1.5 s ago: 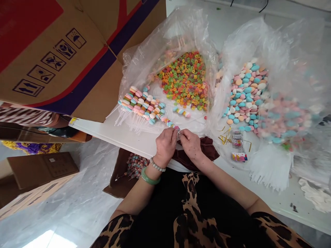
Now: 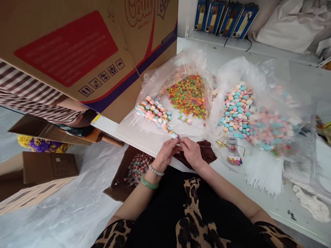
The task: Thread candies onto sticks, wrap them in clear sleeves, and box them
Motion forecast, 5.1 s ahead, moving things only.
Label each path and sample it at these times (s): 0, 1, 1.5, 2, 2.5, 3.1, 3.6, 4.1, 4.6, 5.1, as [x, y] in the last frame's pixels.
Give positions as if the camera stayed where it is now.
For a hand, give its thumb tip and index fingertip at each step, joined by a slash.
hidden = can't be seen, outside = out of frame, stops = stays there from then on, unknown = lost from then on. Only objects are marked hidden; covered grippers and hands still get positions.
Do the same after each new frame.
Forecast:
pastel marshmallow candy skewer: [172, 134] [171, 138] [171, 139] [173, 140] [171, 135] [173, 136] [170, 135] stops
left hand: [178, 138]/[179, 141] [171, 135]/[172, 134] [173, 136]/[176, 136] [172, 134]/[176, 136] [173, 134]/[176, 134] [175, 133]/[177, 135] [170, 129]/[173, 132] [180, 139]/[179, 143] [175, 141]/[176, 145] [178, 144]/[177, 144]
right hand: [182, 143]/[178, 142] [183, 146]/[181, 144] [180, 143]/[180, 144] [180, 142]/[180, 144] [180, 141]/[177, 137] [184, 141]/[183, 142] [181, 146]/[182, 149] [178, 145]/[180, 148] [177, 144]/[181, 149] [175, 144]/[179, 147]

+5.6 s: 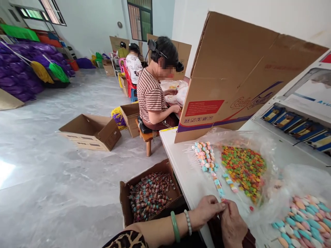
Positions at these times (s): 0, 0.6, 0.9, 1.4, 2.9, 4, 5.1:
pastel marshmallow candy skewer: [219, 189] [219, 195] [220, 188] [223, 193] [226, 198] [244, 212] [238, 206]
clear printed candy sleeve: [219, 189] [218, 193] [220, 186] [222, 190] [225, 193] [247, 211] [241, 204]
left hand: [223, 202]/[219, 209] [230, 197]/[231, 208] [230, 199]/[225, 201] [234, 206]/[232, 208] [237, 215]/[235, 213] [239, 217]/[233, 218] [237, 211]/[229, 216]
right hand: [225, 202]/[223, 204] [225, 210]/[222, 216] [225, 211]/[221, 214] [225, 214]/[222, 217] [227, 211]/[227, 217] outside [234, 213]/[233, 216]

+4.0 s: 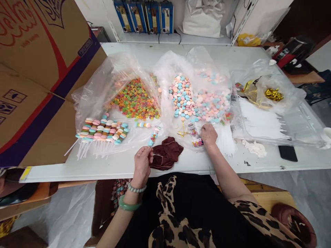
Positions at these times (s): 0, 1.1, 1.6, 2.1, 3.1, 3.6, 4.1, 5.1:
pastel marshmallow candy skewer: [153, 139] [148, 141] [165, 169] [136, 137] [147, 157] [123, 190] hidden hidden
clear printed candy sleeve: [154, 136] [148, 138] [168, 170] [134, 137] [147, 157] [122, 191] hidden hidden
short pastel candy skewer: [145, 125] [145, 125] [145, 125] [145, 125] [145, 125] [145, 125] [146, 124] [151, 136]
left hand: [153, 147]/[152, 152] [147, 147]/[149, 154] [138, 173]/[140, 174] [132, 145]/[142, 139] [152, 164]/[146, 154] [117, 198]/[122, 196] [127, 189]/[128, 190] [112, 112]/[116, 111]
right hand: [206, 128]/[203, 130] [150, 149]/[152, 150] [159, 168]/[149, 167] [146, 143]/[148, 150] [147, 154]/[154, 152] [136, 181]/[142, 182] [156, 127]/[158, 128] [160, 137]/[160, 141]

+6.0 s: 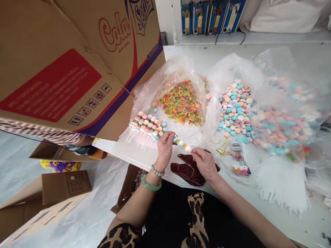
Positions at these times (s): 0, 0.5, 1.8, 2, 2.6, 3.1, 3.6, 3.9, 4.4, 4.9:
short pastel candy skewer: [183, 145] [179, 155] [187, 151] [190, 151] [193, 154] [190, 150] stops
clear printed candy sleeve: hidden hidden [241, 160] [241, 160] [239, 163] [243, 166] [190, 172] [190, 172] [193, 181] [179, 161]
left hand: [175, 134]/[176, 137] [170, 149]/[170, 143] [171, 139]/[172, 139] [171, 145]/[169, 146] [208, 166]/[207, 159] [191, 172]/[191, 167] [184, 175]/[178, 171] [176, 175]/[177, 176] [168, 163]/[167, 157] [182, 157]/[181, 156]
right hand: [193, 153]/[190, 155] [187, 164]/[185, 167] [192, 159]/[190, 160] [214, 156]/[213, 154] [243, 161]/[240, 161] [245, 165]/[243, 166] [196, 169]/[195, 171] [196, 169]/[195, 172] [193, 170]/[195, 173] [186, 168]/[189, 164]

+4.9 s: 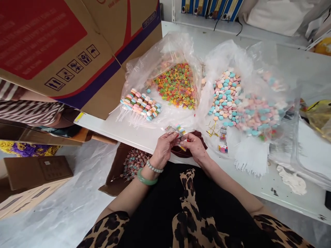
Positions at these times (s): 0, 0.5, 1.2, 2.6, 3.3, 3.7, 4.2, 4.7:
short pastel candy skewer: [182, 131] [182, 131] [182, 131] [188, 132] [184, 133] [181, 135] stops
clear printed candy sleeve: [175, 135] [174, 133] [177, 133] [162, 126] [161, 123] stops
left hand: [177, 133]/[176, 133] [179, 136]/[177, 139] [179, 133]/[177, 135] [161, 126]/[162, 126] [163, 123]/[163, 125] stops
right hand: [180, 142]/[183, 140] [178, 144]/[181, 142] [179, 139]/[183, 141] [195, 139]/[194, 142] [192, 142]/[190, 143] [190, 143]/[188, 145] [185, 147]/[187, 147] [185, 143]/[186, 144]

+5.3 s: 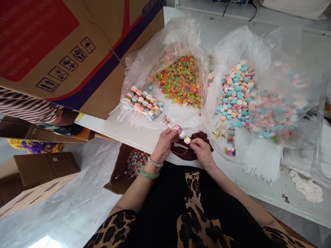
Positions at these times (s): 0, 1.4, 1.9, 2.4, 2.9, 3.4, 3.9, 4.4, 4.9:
short pastel candy skewer: [184, 137] [177, 133] [173, 131] [175, 129] [173, 129] [171, 131] [174, 131] stops
clear printed candy sleeve: [171, 125] [165, 123] [161, 124] [169, 125] [168, 125] [165, 126] [169, 128] stops
left hand: [178, 130]/[178, 130] [168, 126]/[173, 127] [170, 129]/[176, 130] [170, 124]/[173, 123] [166, 122]/[164, 123] [163, 121]/[163, 123] [169, 124]/[172, 124] [169, 125]/[169, 126] [174, 127]/[173, 128]
right hand: [190, 144]/[190, 146] [185, 141]/[187, 142] [183, 137]/[180, 141] [180, 136]/[182, 139] [180, 136]/[182, 139] [178, 138]/[180, 142] [180, 135]/[184, 140] [178, 136]/[181, 141] [181, 134]/[184, 140]

